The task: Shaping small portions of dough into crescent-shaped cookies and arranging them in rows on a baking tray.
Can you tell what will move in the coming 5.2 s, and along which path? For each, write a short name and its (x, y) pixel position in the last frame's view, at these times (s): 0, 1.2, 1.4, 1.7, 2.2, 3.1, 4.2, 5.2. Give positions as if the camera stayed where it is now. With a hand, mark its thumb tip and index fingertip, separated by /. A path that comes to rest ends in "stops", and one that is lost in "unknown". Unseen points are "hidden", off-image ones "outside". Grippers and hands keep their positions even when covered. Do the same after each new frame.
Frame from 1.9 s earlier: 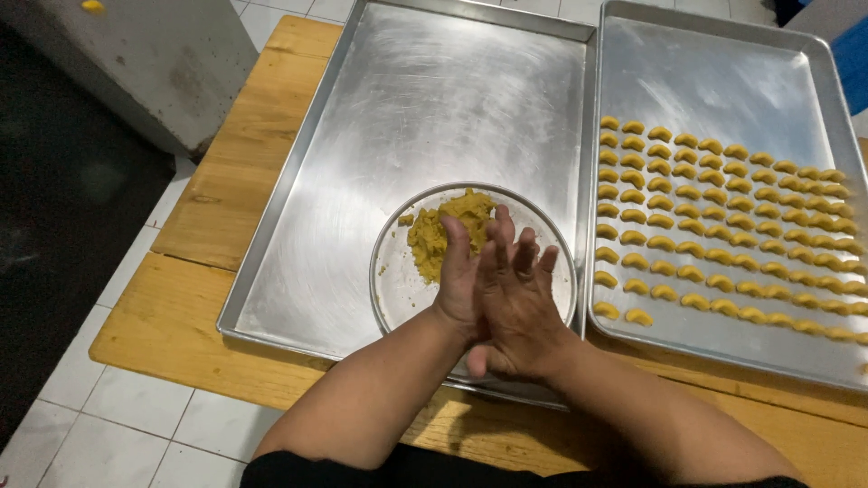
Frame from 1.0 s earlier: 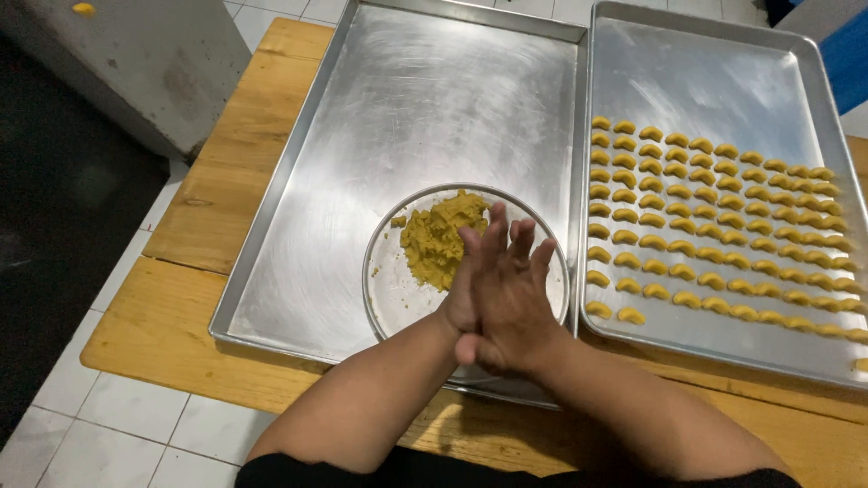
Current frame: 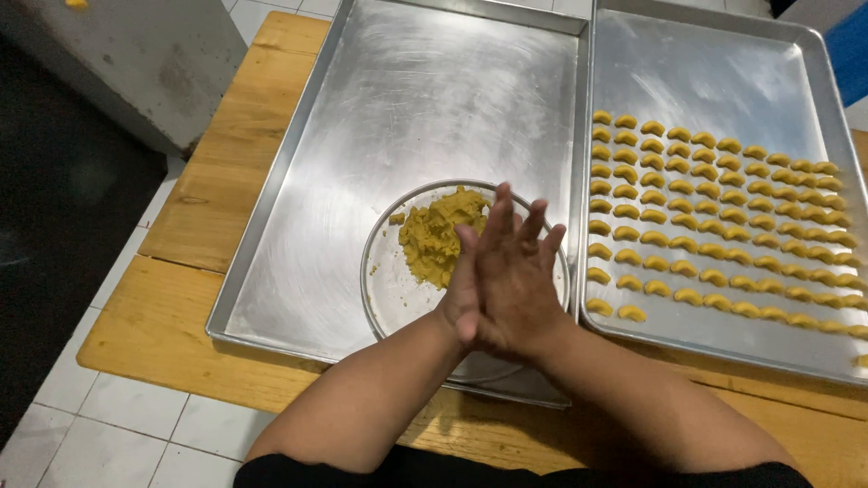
yellow dough piece: hidden hidden (516, 284) (511, 279) hidden hidden (672, 316) (660, 321)
left hand: (452, 334)/(501, 202) (451, 268)/(539, 205) (454, 247)/(522, 209) (451, 251)/(518, 212) (447, 236)/(542, 202) (556, 252)/(606, 245) (678, 255)/(649, 218) (638, 230)/(630, 211)
right hand: (472, 329)/(520, 199) (495, 328)/(534, 201) (527, 276)/(582, 170) (485, 340)/(525, 220) (479, 326)/(527, 207) (613, 338)/(620, 306) (683, 314)/(680, 300) (678, 313)/(674, 302)

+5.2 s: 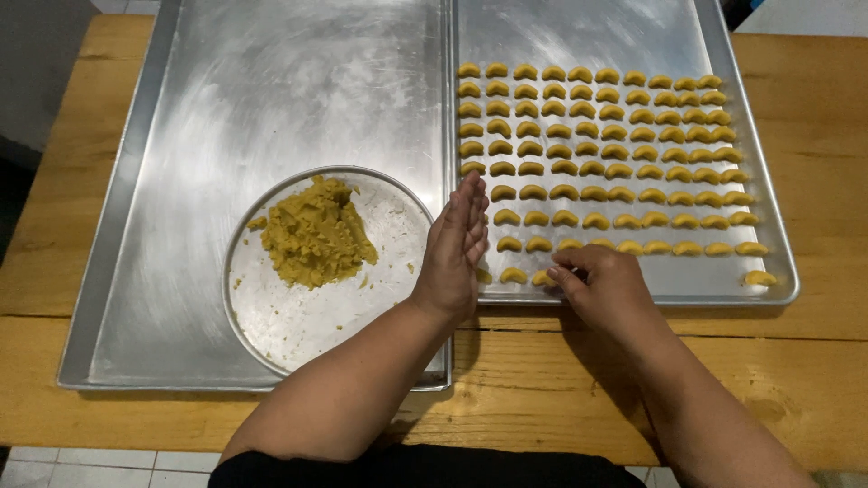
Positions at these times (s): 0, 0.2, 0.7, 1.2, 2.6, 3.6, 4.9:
left hand: (454, 197)/(471, 173) (416, 201)/(434, 175) (235, 224)/(240, 198) (263, 221)/(284, 205) (227, 221)/(298, 203) (279, 216)/(331, 201) (191, 250)/(324, 196)
right hand: (556, 267)/(554, 256) (504, 277)/(502, 256) (362, 281)/(343, 201) (357, 259)/(358, 234) (229, 337)/(221, 225) (287, 267)/(282, 262) (261, 328)/(258, 188)

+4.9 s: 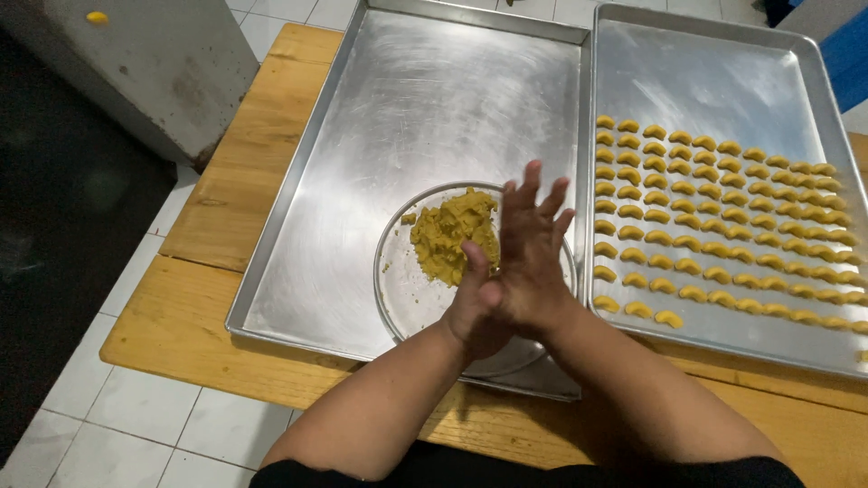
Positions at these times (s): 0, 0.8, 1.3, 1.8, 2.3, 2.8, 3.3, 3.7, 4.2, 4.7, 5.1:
yellow dough piece: hidden hidden (514, 307) hidden hidden hidden (567, 287) hidden hidden hidden hidden
left hand: (455, 225)/(554, 203) (436, 231)/(526, 215) (440, 233)/(517, 214) (494, 194)/(611, 193) (498, 202)/(595, 187) (491, 200)/(600, 186) (502, 198)/(599, 202) (512, 231)/(584, 228) (512, 236)/(563, 207) (510, 238)/(582, 208) (525, 232)/(570, 201)
right hand: (485, 304)/(510, 185) (496, 319)/(515, 220) (496, 328)/(523, 223) (544, 301)/(582, 200) (566, 294)/(600, 189) (555, 301)/(582, 197) (548, 307)/(579, 204) (532, 371)/(558, 246) (532, 379)/(572, 256) (535, 369)/(577, 246) (577, 292)/(626, 190)

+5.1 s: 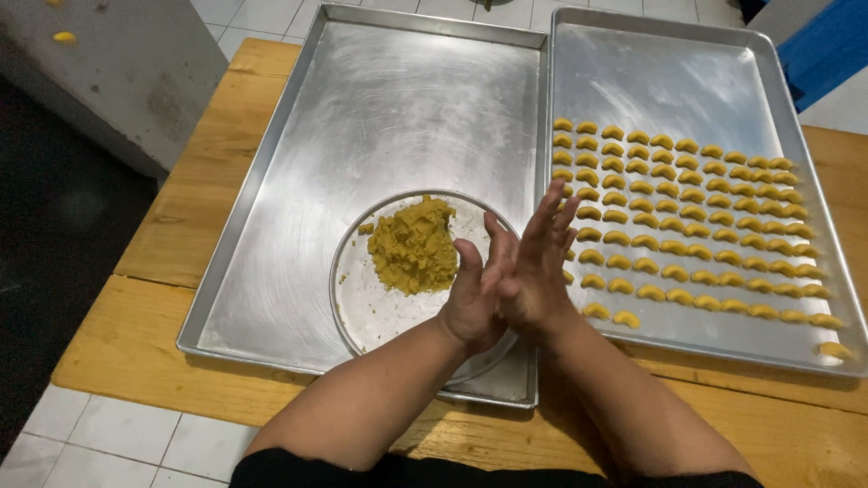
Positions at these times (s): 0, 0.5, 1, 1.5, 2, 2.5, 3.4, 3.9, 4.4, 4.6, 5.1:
yellow dough piece: hidden hidden (509, 294) (590, 311) (633, 313) (663, 314) (655, 318) (642, 323) stops
left hand: (452, 240)/(507, 206) (452, 248)/(529, 210) (438, 231)/(538, 227) (528, 244)/(585, 225) (696, 288)/(670, 245) (643, 255)/(634, 232) (643, 252)/(630, 236) (612, 241)/(619, 226) (399, 222)/(394, 202) (404, 224)/(392, 200) (391, 221)/(395, 204)
right hand: (505, 297)/(553, 192) (511, 283)/(564, 189) (551, 283)/(580, 171) (582, 320)/(588, 297) (662, 328)/(664, 319) (658, 322)/(661, 307) (668, 319)/(662, 312) (648, 310)/(648, 292) (461, 255)/(453, 224) (424, 243)/(404, 209) (443, 243)/(439, 234)

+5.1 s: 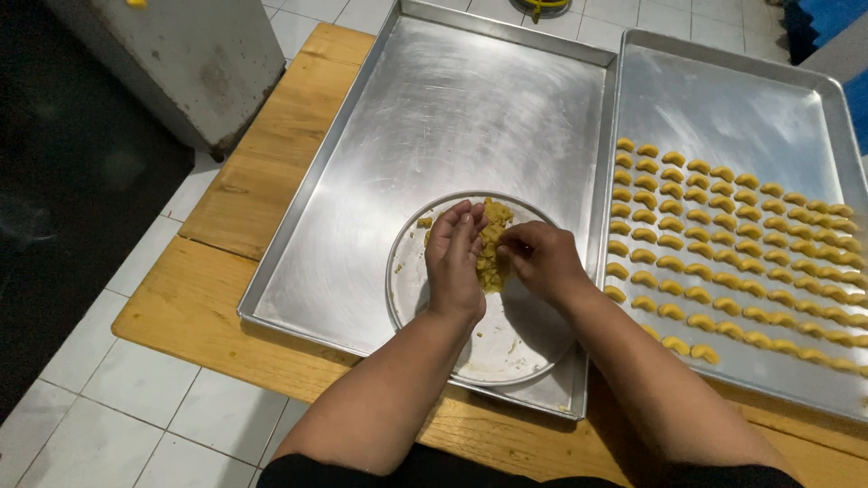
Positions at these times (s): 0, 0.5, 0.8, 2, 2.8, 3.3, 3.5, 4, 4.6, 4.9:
left hand: (468, 218)/(469, 202) (480, 220)/(527, 215) (466, 219)/(540, 220) (468, 221)/(576, 224) (474, 230)/(583, 235) (464, 236)/(561, 233) (464, 235)/(588, 237) (477, 229)/(581, 228) (464, 222)/(554, 206) (481, 245)/(553, 212)
right hand: (504, 246)/(501, 238) (489, 280)/(483, 280) (525, 273)/(509, 260) (453, 374)/(477, 251) (538, 283)/(576, 194) (528, 293)/(576, 205) (474, 370)/(510, 234) (480, 322)/(522, 214) (508, 307)/(533, 213) (538, 286)/(574, 203)

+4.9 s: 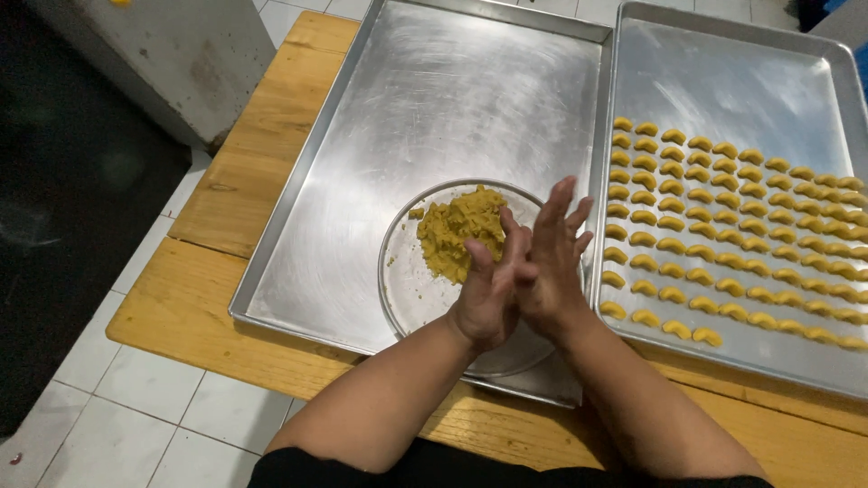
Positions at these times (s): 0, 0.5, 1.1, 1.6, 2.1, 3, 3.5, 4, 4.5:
yellow dough piece: hidden hidden hidden (515, 291) (491, 272) (699, 344) (757, 340) (739, 337) hidden
left hand: (461, 236)/(539, 198) (461, 248)/(546, 203) (454, 250)/(523, 207) (457, 229)/(558, 214) (412, 223)/(499, 192) (698, 316)/(681, 267) (744, 303)/(742, 278) (735, 298)/(730, 284) (737, 297)/(730, 288)
right hand: (525, 275)/(561, 187) (545, 265)/(587, 180) (542, 262)/(593, 182) (534, 278)/(590, 180) (493, 288)/(499, 270) (702, 353)/(709, 336) (767, 342)/(768, 333) (752, 347)/(751, 335) (744, 328)/(748, 327)

